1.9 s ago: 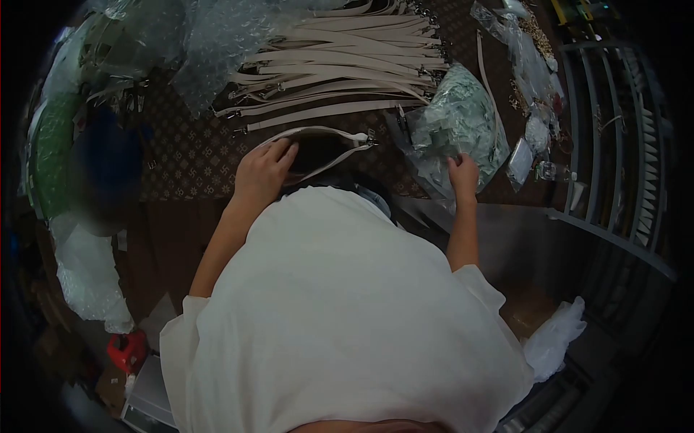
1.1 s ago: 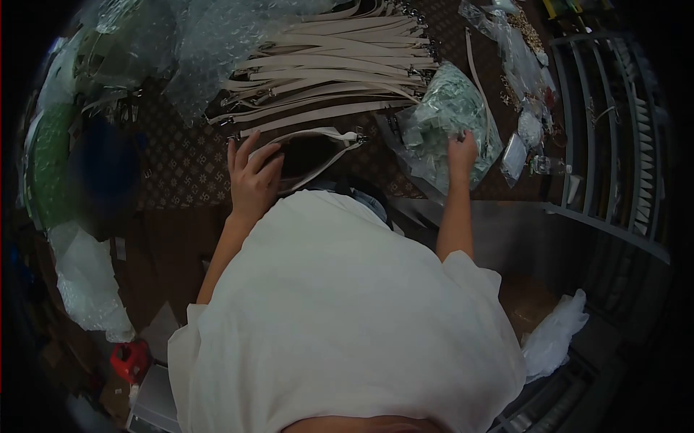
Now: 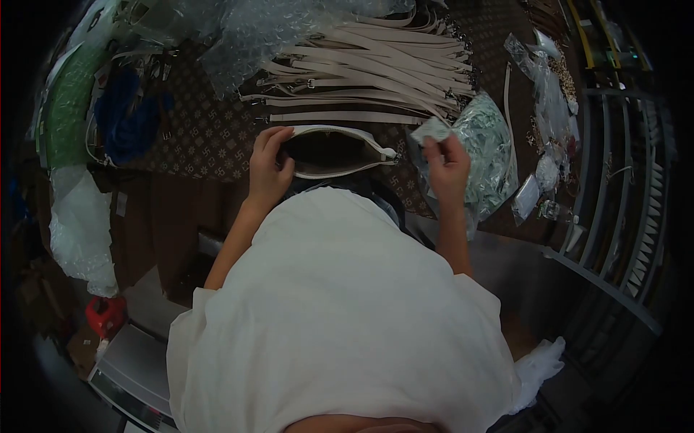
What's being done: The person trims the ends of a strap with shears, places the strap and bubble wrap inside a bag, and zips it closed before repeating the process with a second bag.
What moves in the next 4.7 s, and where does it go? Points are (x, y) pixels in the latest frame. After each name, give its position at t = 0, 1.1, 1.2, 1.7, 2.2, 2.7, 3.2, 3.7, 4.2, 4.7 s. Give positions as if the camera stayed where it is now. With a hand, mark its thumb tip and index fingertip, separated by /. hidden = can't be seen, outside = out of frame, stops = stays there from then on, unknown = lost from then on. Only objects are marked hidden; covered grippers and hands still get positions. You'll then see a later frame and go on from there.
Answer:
light blue zip bag with cream trim: (331, 152) (311, 158) (311, 158) (311, 158) (311, 158) (311, 158) (311, 158) (303, 135) (330, 143) (322, 143)
clear bubble wrap sheet: (244, 49) (238, 86) (242, 100) (257, 73) (243, 82) (272, 69) (323, 177) (324, 158) (332, 143) (333, 149)
left hand: (285, 156)/(293, 130) (235, 122)/(231, 82) (240, 118)/(244, 79) (212, 75)/(201, 63) (181, 67)/(179, 69) (212, 92)/(191, 58) (287, 183)/(295, 174) (291, 176)/(303, 140) (309, 158)/(314, 144) (315, 174)/(317, 170)
right hand: (427, 140)/(430, 146) (285, 112)/(281, 109) (285, 120)/(283, 119) (346, 92)/(357, 10) (352, 47)/(316, 22) (327, 65)/(337, 44) (375, 183)/(371, 170) (364, 190)/(346, 163) (366, 160)/(357, 149) (337, 137)/(342, 124)

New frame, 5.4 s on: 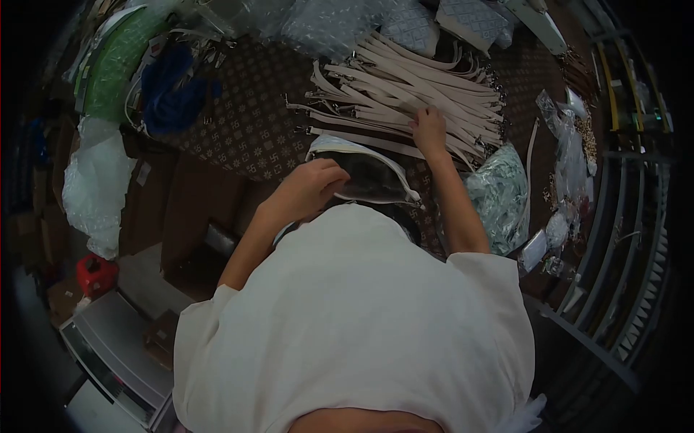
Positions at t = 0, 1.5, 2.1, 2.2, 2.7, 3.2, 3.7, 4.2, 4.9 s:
cream strap with metal clasps: (407, 108) (394, 185) (371, 188) (373, 189) (343, 141) (346, 154) (346, 157) (335, 150) (325, 148)
left hand: (340, 187)/(345, 182) (342, 186)/(347, 193) (330, 188)/(334, 191) (329, 191)/(334, 191) (364, 173)/(363, 156) (335, 162)/(355, 136) (340, 175)/(360, 141) (293, 130)/(331, 116) (164, 107)/(174, 87)
right hand: (415, 120)/(419, 116) (444, 173)/(441, 166) (400, 177)/(398, 182) (404, 182)/(401, 184) (371, 181)/(371, 165) (388, 178)/(389, 145) (391, 186)/(391, 153) (358, 197)/(367, 170) (454, 207)/(439, 197)

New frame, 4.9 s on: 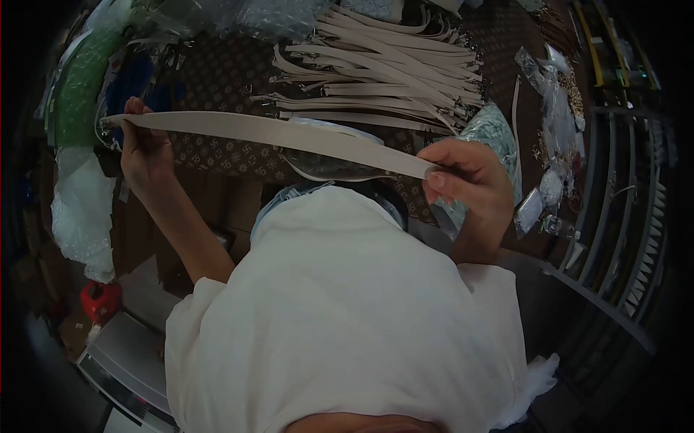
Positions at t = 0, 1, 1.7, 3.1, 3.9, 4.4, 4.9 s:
cream strap with metal clasps: (282, 132) (333, 137) (310, 138) (317, 140) (319, 140) (336, 142) (328, 158)
black thread snips: hidden (454, 132) (327, 161) (317, 168) (318, 170) (352, 169) (360, 122)
left hand: (121, 123)/(128, 101) (314, 166)/(349, 166) (295, 166)/(330, 165) (301, 171)/(336, 165) (299, 173)/(338, 157) (323, 175)/(340, 153) (321, 184)/(330, 178)
right hand: (435, 178)/(417, 167) (444, 135)/(451, 136) (358, 179)/(356, 139) (353, 184)/(345, 149) (355, 184)/(344, 154) (336, 183)/(348, 154) (353, 132)/(339, 138)

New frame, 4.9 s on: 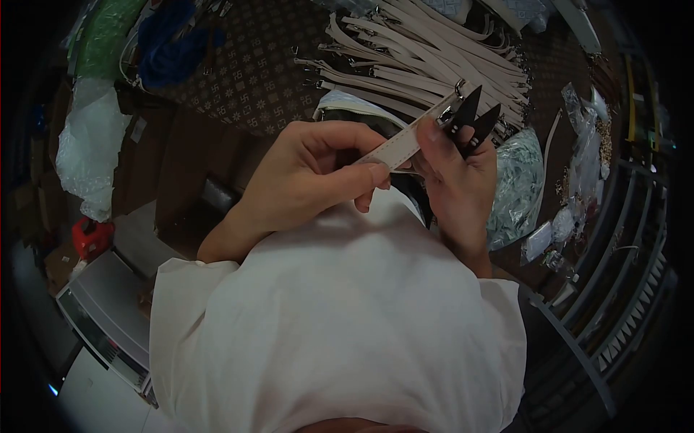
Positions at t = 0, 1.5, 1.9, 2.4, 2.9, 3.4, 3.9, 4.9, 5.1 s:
cream strap with metal clasps: (399, 146) (405, 138) (402, 136) (397, 138) (301, 82) (311, 119) (375, 165) (337, 126) (297, 76)
black thread snips: (470, 124) (479, 123) (478, 119) (479, 116) (488, 140) (462, 141) stops
left hand: (385, 173)/(394, 168) (392, 152)/(394, 161) (388, 161)/(394, 160) (388, 133)/(393, 140) (313, 69)/(321, 86) (313, 100)/(315, 82) (344, 205)/(350, 193) (265, 139)/(322, 190) (210, 67)/(277, 47)
right hand: (435, 128)/(414, 127) (445, 135)/(424, 130) (445, 128)/(425, 124) (444, 124)/(426, 126) (483, 136)/(484, 136) (313, 169)/(310, 155) (416, 162)/(396, 149) (406, 137)/(393, 116) (398, 112)/(380, 97)

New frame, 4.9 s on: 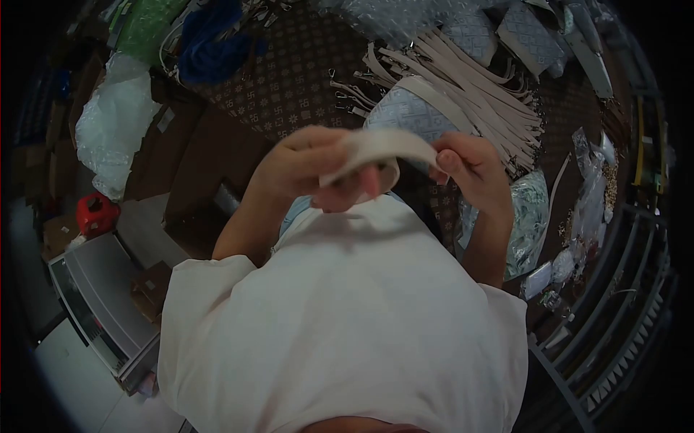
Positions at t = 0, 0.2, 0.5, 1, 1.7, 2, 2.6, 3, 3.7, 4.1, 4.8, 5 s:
light blue zip bag with cream trim: (418, 117) (418, 117) (418, 117) (420, 135) (402, 167) (391, 163) (390, 170) (404, 163) (402, 160) (320, 123) (301, 132) (305, 138)
cream strap with metal clasps: (380, 146) (346, 97) (365, 101) (368, 130) (398, 151) (393, 137) (389, 164) (396, 169) (342, 141) (311, 127) (311, 127) hidden
left hand: (330, 143)/(367, 195) (282, 71)/(350, 70) (376, 107)/(380, 89) (376, 166)/(386, 149) (398, 161)/(408, 153) (406, 146)/(411, 142) (391, 174)/(384, 167) (397, 178)/(390, 173) (407, 178)/(401, 171) (358, 174)/(352, 182) (305, 197)/(314, 206) (311, 205)/(318, 213)
right hand: (434, 164)/(424, 145) (429, 143)/(414, 128) (389, 166)/(375, 175) (435, 119)/(445, 107) (404, 188)/(404, 178) (397, 177)/(398, 159) (408, 175)/(399, 151) (450, 185)/(458, 169) (445, 192)/(452, 188) (350, 162)/(359, 161) (301, 163)/(302, 156) (312, 70)/(321, 62)

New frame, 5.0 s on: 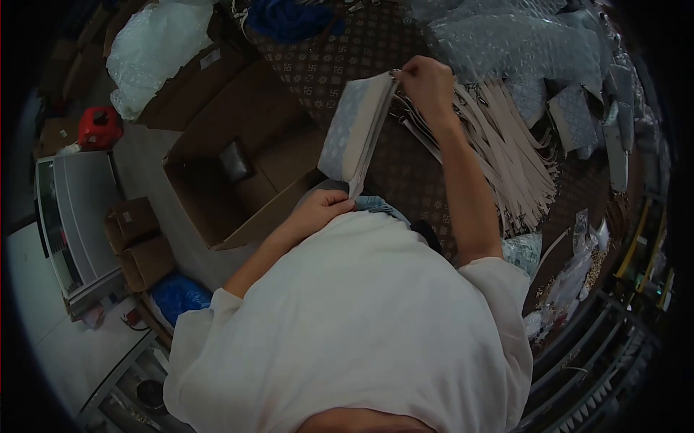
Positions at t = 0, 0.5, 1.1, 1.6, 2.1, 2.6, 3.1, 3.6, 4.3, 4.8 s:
light blue zip bag with cream trim: (356, 130) (372, 116) (388, 124) (235, 134) (264, 136) stops
light blue zip bag with cream trim: (527, 100) (527, 100) (527, 100) (527, 100) (523, 93) (488, 111) (426, 172) (428, 182) stops
small pale green desiccant packet: hidden hidden hidden hidden hidden hidden hidden (497, 287) (509, 299) hidden
left hand: (350, 196)/(352, 205) (364, 100)/(375, 111) (354, 87)/(374, 87) (243, 164)/(251, 156) (295, 119)/(300, 120) (381, 60)/(391, 62) (398, 161)/(408, 137) (410, 170)/(424, 140) (413, 169)/(427, 142) (407, 173)/(420, 140)
right hand: (395, 73)/(406, 70) (376, 104)/(394, 86) (335, 88)/(356, 43) (486, 91)/(498, 90) (530, 101)/(531, 114) (498, 166)/(503, 159) (475, 204)/(477, 199) (497, 287)/(500, 283) (505, 291)/(505, 292) (475, 130)/(489, 119)

